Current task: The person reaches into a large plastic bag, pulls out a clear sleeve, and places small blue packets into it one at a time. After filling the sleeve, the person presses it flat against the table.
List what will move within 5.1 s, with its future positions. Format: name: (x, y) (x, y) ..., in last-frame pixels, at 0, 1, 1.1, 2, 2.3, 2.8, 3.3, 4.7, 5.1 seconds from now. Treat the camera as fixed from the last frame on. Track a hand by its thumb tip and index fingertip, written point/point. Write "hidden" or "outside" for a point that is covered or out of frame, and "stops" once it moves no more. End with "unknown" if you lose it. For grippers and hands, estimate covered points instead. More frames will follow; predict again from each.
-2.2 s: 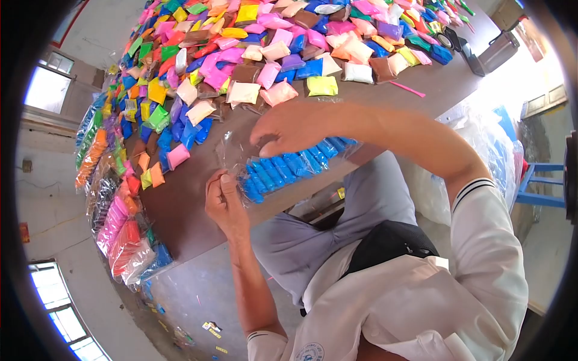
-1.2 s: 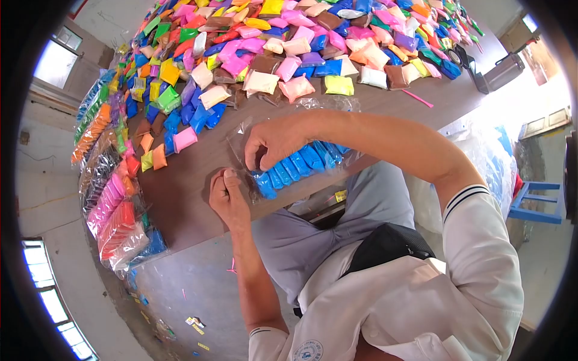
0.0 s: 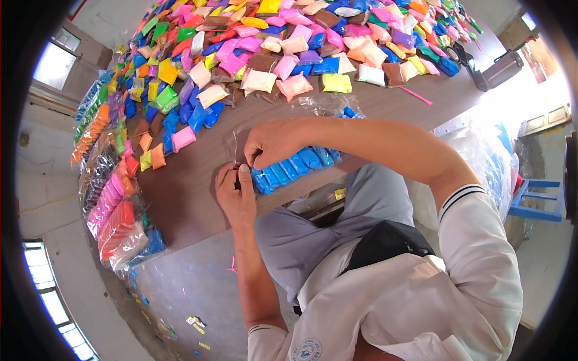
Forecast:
clear sleeve of blue packets: (294, 162) (305, 157) (305, 156) (313, 153) (312, 154) (322, 148) stops
left hand: (243, 166)/(242, 168) (242, 168)/(240, 169) (242, 168)/(239, 168) (235, 178)/(240, 179) (266, 152)/(258, 152) (315, 155)/(304, 153) (308, 144)/(295, 152) (306, 145)/(292, 158) (307, 143)/(291, 158)
right hand: (259, 168)/(255, 164) (310, 140)/(302, 131) (319, 123)/(311, 118) (360, 135)/(348, 118) (353, 150)/(344, 130) (339, 142)/(340, 133) (339, 134)/(318, 109) (360, 134)/(342, 105) (353, 145)/(334, 120)

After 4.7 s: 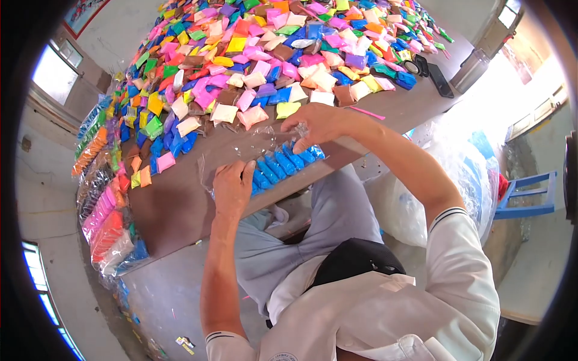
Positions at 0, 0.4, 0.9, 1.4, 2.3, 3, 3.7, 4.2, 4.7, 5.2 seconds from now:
clear sleeve of blue packets: (274, 166) (271, 167) (267, 172) (266, 174) (258, 179) (255, 178) (261, 175) (261, 174) (264, 171) (267, 173)
left hand: (253, 164)/(244, 176) (254, 162)/(242, 176) (256, 164)/(246, 174) (253, 164)/(247, 168) (214, 164)/(215, 171) (201, 168)/(210, 174) (224, 163)/(220, 168) (241, 164)/(234, 164) (248, 171)/(241, 173) (248, 165)/(243, 174)
right hand: (299, 152)/(285, 129) (296, 162)/(280, 143) (277, 175)/(264, 153) (270, 184)/(257, 163) (247, 193)/(228, 176) (240, 196)/(229, 184) (284, 156)/(275, 140) (280, 154)/(280, 152) (278, 151)/(280, 151) (289, 160)/(288, 151)

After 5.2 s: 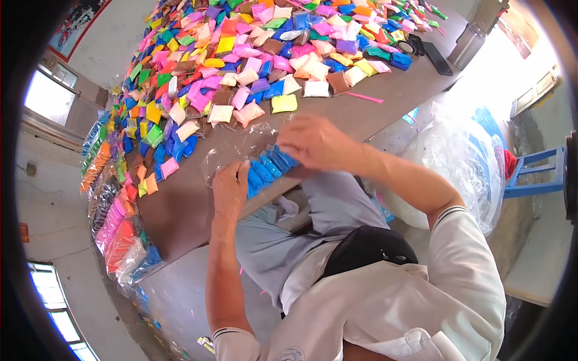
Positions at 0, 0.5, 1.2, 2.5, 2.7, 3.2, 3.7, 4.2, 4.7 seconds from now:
clear sleeve of blue packets: (266, 168) (268, 163) stops
right hand: (285, 154)/(283, 145) (288, 179)/(288, 156) (284, 119)/(297, 115) (291, 115)/(287, 113) (289, 102)/(283, 100) (272, 100)/(275, 101) (270, 109)/(266, 101) (264, 110)/(267, 109) (255, 124)/(255, 118)

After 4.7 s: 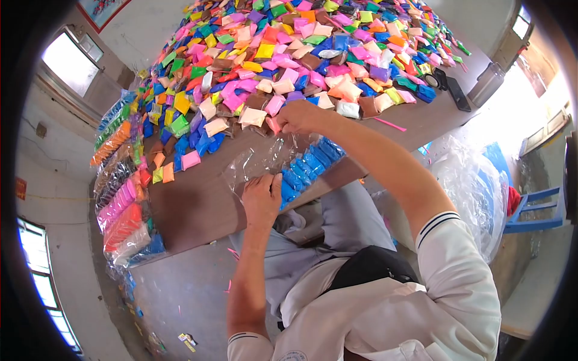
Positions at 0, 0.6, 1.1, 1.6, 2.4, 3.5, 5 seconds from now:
clear sleeve of blue packets: (298, 171) (302, 170) (301, 172) (301, 180) (295, 186) (295, 185) (288, 186)
left hand: (279, 176)/(272, 185) (283, 173)/(274, 183) (283, 175)/(276, 185) (282, 176)/(275, 186) (276, 183)/(272, 179) (229, 186)/(231, 204) (245, 206)/(245, 219)
right hand: (286, 133)/(287, 127) (293, 127)/(299, 128) (277, 145)/(274, 141) (296, 171)/(296, 167) (302, 177)/(298, 175) (302, 182)/(302, 180) (317, 173)/(315, 169)

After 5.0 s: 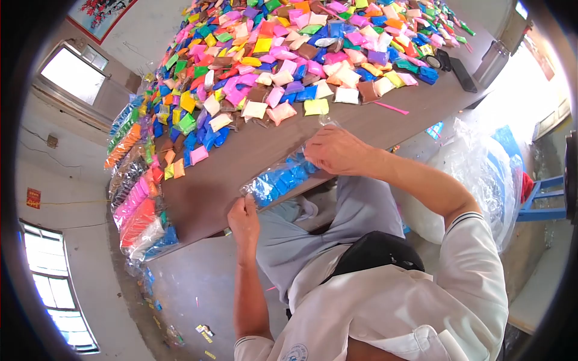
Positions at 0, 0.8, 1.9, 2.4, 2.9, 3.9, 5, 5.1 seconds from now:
clear sleeve of blue packets: (288, 174) (300, 165) stops
right hand: (314, 160)/(312, 156) (328, 113)/(333, 117) (346, 131)/(347, 131) (347, 125)/(345, 124) (347, 130)/(345, 125) (307, 196)/(289, 176) (295, 207)/(283, 185) (293, 210)/(280, 190)

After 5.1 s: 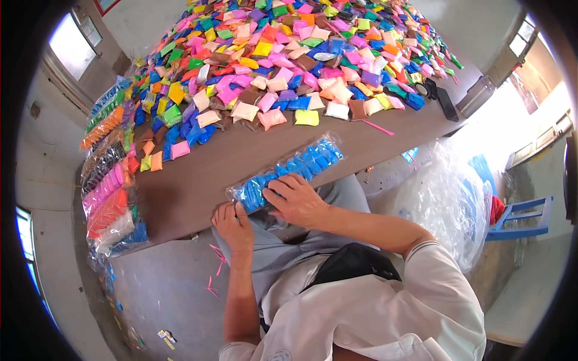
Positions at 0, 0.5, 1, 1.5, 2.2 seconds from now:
clear sleeve of blue packets: (287, 174) (285, 174) (276, 175) (261, 161) (271, 161)
left hand: (240, 203)/(237, 207) (238, 204)/(236, 207) (212, 207)/(227, 215) (227, 216)/(232, 219) (244, 218)/(242, 221)
right hand: (277, 216)/(268, 194) (295, 191)/(287, 175) (272, 164)/(278, 159) (266, 176)/(252, 147) (275, 183)/(261, 149)

